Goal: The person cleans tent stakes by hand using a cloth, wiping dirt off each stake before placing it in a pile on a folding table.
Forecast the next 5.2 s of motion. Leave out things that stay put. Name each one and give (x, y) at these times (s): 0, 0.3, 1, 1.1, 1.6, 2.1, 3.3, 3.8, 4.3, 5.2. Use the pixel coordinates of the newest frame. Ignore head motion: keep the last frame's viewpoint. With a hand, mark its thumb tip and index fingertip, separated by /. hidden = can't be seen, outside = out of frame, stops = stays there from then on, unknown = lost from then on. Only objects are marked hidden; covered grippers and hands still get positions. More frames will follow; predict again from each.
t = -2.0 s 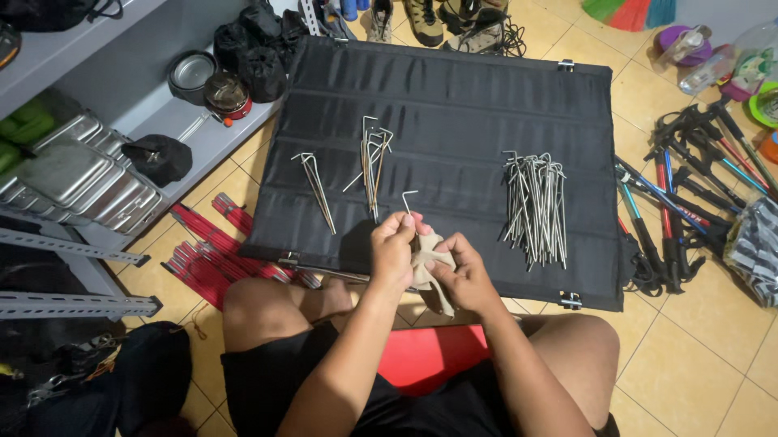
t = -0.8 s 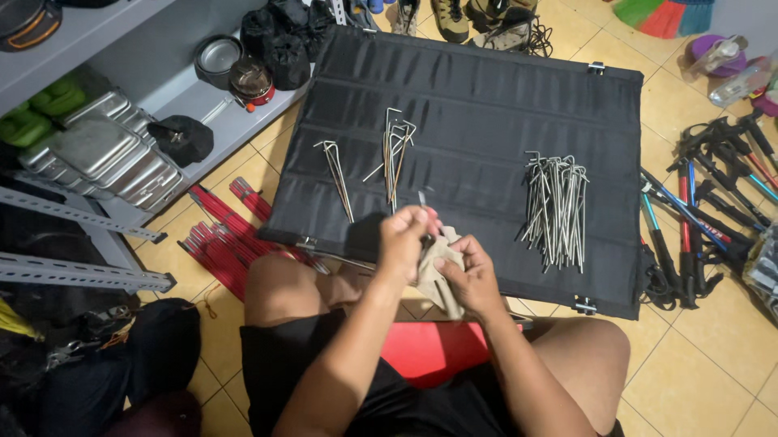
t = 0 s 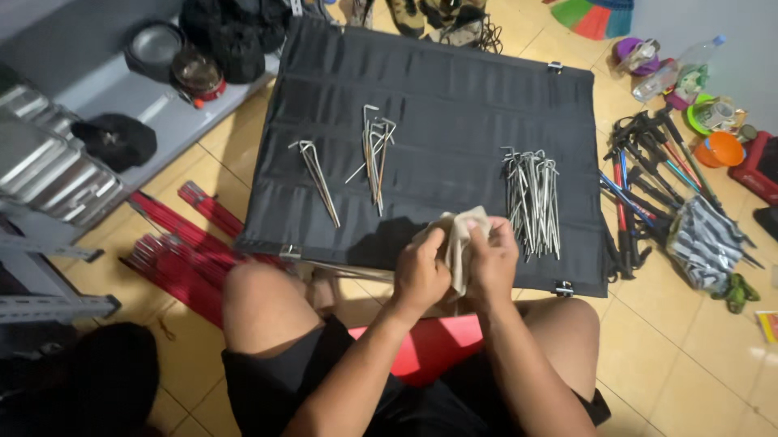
beige cloth: (462, 243) (461, 245) (451, 236) (449, 233) (449, 227) (461, 218) (436, 234) (442, 232) (453, 225) (453, 225)
hooked metal tent stake: (447, 240) (436, 246) (430, 233) (428, 233) (425, 236) (437, 236) (440, 222) (402, 201) (426, 218) (532, 195)
left hand: (439, 246)/(448, 243) (426, 243)/(426, 246) (424, 239)/(423, 242) (420, 237)/(420, 242) (420, 236)/(421, 240) (422, 248)/(428, 246) (423, 251)/(433, 262) (408, 226)/(415, 222) (433, 242)/(438, 241) (327, 192)/(313, 197)
right hand: (470, 221)/(478, 223) (455, 213)/(460, 214) (440, 206)/(459, 208) (441, 205)/(457, 208) (448, 204)/(461, 208) (467, 188)/(492, 196) (429, 234)/(455, 231) (442, 239)/(454, 209) (426, 266)/(422, 261) (532, 228)/(538, 218)

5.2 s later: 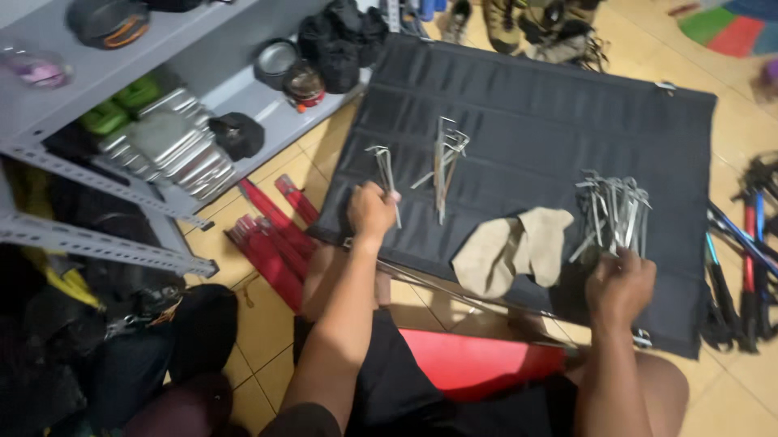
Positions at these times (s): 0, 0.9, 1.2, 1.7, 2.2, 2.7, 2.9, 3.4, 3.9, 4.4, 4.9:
beige cloth: (511, 249) (504, 253) (506, 252) (495, 241) (515, 242) (522, 246) (497, 246) (496, 249) (509, 270) (503, 262) (514, 258)
hooked metal tent stake: hidden (402, 188) (410, 181) (518, 239) (518, 257) (522, 268) (489, 278) (497, 273) (503, 276) (502, 273) (518, 263)
left hand: (396, 195)/(382, 198) (405, 205)/(390, 203) (396, 205)/(394, 209) (491, 261)/(494, 265) (495, 269)/(499, 281) (498, 276)/(509, 278) (496, 281)/(492, 287) (494, 276)/(495, 282) (488, 281)/(480, 295) (489, 278)/(489, 289) (499, 264)/(508, 269)
right hand: (609, 261)/(618, 251) (533, 243)/(544, 246) (533, 249)/(543, 254) (499, 259)/(509, 264) (538, 248)/(546, 255) (564, 237)/(580, 253) (507, 265)/(523, 264) (517, 256)/(535, 257) (528, 255)/(531, 256) (533, 251)/(539, 256) (555, 250)/(558, 256)

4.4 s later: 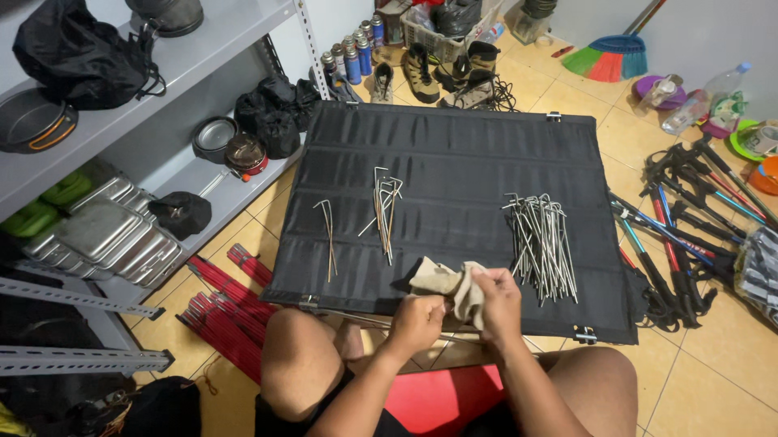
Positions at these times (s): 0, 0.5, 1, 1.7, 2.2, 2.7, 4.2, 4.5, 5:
beige cloth: (452, 289) (460, 282) (462, 276) (444, 280) (441, 279) (456, 277) (478, 266) (478, 268) (452, 261)
hooked metal tent stake: (452, 299) (463, 287) (467, 288) (463, 268) (426, 282) (394, 256) (554, 245) (555, 246) hidden
left hand: (442, 306)/(444, 317) (447, 291)/(456, 294) (445, 302)/(457, 308) (448, 317)/(450, 320) (422, 274)/(433, 279) (367, 243)/(375, 235) (440, 298)/(441, 266) (443, 290)/(444, 282) (401, 274)/(403, 268)
right hand: (476, 273)/(483, 276) (494, 268)/(498, 273) (492, 261)/(511, 264) (450, 286)/(469, 286) (433, 314)/(435, 300) (491, 279)/(499, 270) (550, 261)/(556, 255) (553, 265)/(557, 261) (492, 273)/(489, 271)

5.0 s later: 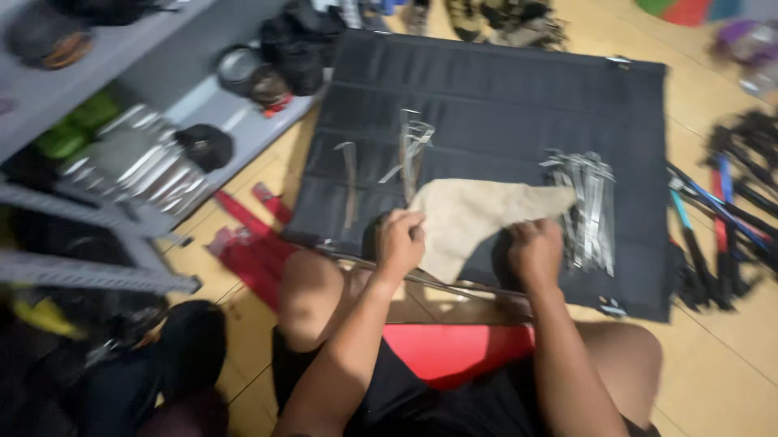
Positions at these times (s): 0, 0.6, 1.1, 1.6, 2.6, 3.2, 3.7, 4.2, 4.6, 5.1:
beige cloth: (477, 218) (452, 232) (449, 232) (452, 233) (466, 229) (463, 233) (453, 245) (466, 239) (471, 248) (481, 239)
hooked metal tent stake: (401, 165) (401, 165) (412, 155) (406, 174) (497, 236) (487, 220) (431, 228) (456, 246) (470, 247) (429, 245)
left hand: (421, 227)/(424, 221) (361, 191)/(359, 185) (390, 176)/(394, 177) (409, 204)/(412, 203) (472, 272)/(477, 276) (467, 264)/(472, 269) (423, 216)/(432, 213) (454, 244)/(460, 254) (463, 246)/(472, 256) (430, 215)/(440, 213)
right hand: (518, 234)/(515, 232) (510, 226)/(526, 203) (502, 240)/(508, 235) (512, 242)/(514, 238) (500, 240)/(515, 230) (483, 249)/(495, 247) (456, 265)/(461, 263) (476, 248)/(488, 242) (481, 247)/(500, 242) (498, 230)/(515, 203)

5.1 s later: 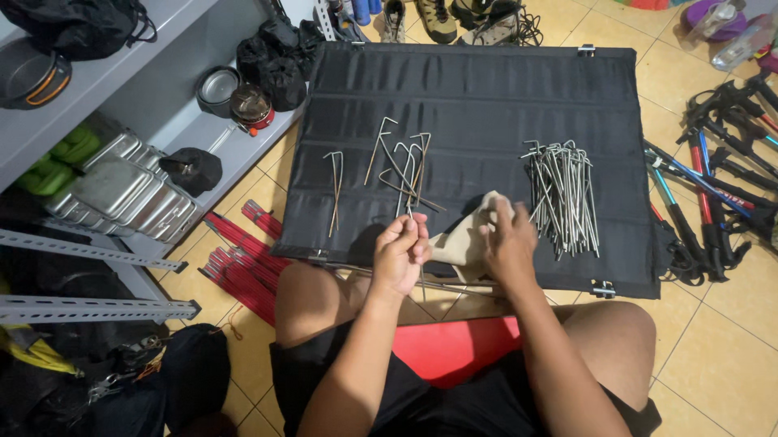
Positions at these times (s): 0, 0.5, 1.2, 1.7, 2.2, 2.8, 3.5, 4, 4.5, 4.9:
beige cloth: (468, 238) (482, 238) (482, 238) (471, 244) (453, 245) (472, 246) (455, 258) (462, 310) (471, 239) (486, 283)
hooked metal tent stake: (416, 249) (501, 196) (544, 188) hidden hidden hidden hidden hidden hidden hidden
hooked metal tent stake: (394, 164) (394, 164) (394, 164) (387, 158) (474, 196) (485, 224) (460, 218) (439, 229) (463, 235) (409, 250)
left hand: (415, 220)/(424, 217) (468, 211)/(463, 198) (398, 183)/(394, 187) (393, 178)/(392, 179) (447, 226)/(455, 231) (460, 257)/(471, 267) (458, 196)/(469, 193) (421, 188)/(428, 193) (462, 230)/(468, 243) (403, 192)/(417, 197)
right hand: (483, 227)/(498, 200) (507, 229)/(503, 226) (537, 212)/(543, 200) (506, 212)/(513, 212) (462, 227)/(474, 220) (483, 228)/(493, 228) (464, 245)/(469, 239) (462, 272)/(467, 262) (471, 233)/(482, 226) (498, 231)/(510, 227)

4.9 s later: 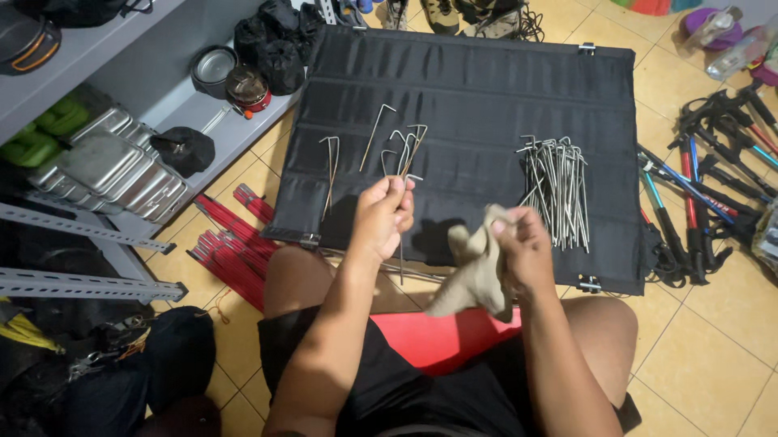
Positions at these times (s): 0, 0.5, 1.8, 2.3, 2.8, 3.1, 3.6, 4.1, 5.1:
beige cloth: (477, 269) (451, 273) (473, 275) (465, 216) (468, 232) (458, 227) (453, 244) (461, 283) (521, 261)
hooked metal tent stake: (402, 233) (443, 209) hidden hidden hidden hidden hidden hidden hidden
hooked metal tent stake: (402, 158) (402, 158) (404, 153) (472, 206) (478, 225) (472, 216) (442, 219) (414, 211) (550, 187)
left hand: (399, 176)/(412, 183) (444, 173)/(443, 163) (400, 169)/(404, 170) (453, 232)/(459, 229) (456, 242)/(466, 248) (454, 245)/(462, 252) (442, 198)/(455, 201) (396, 171)/(406, 171) (396, 185)/(398, 183)
right hand: (491, 219)/(503, 216) (441, 251)/(439, 250) (503, 214)/(491, 212) (458, 219)/(477, 195) (477, 216)/(492, 217) (450, 233)/(471, 231) (453, 250)/(454, 236) (446, 256)/(448, 244) (550, 216)/(576, 216)

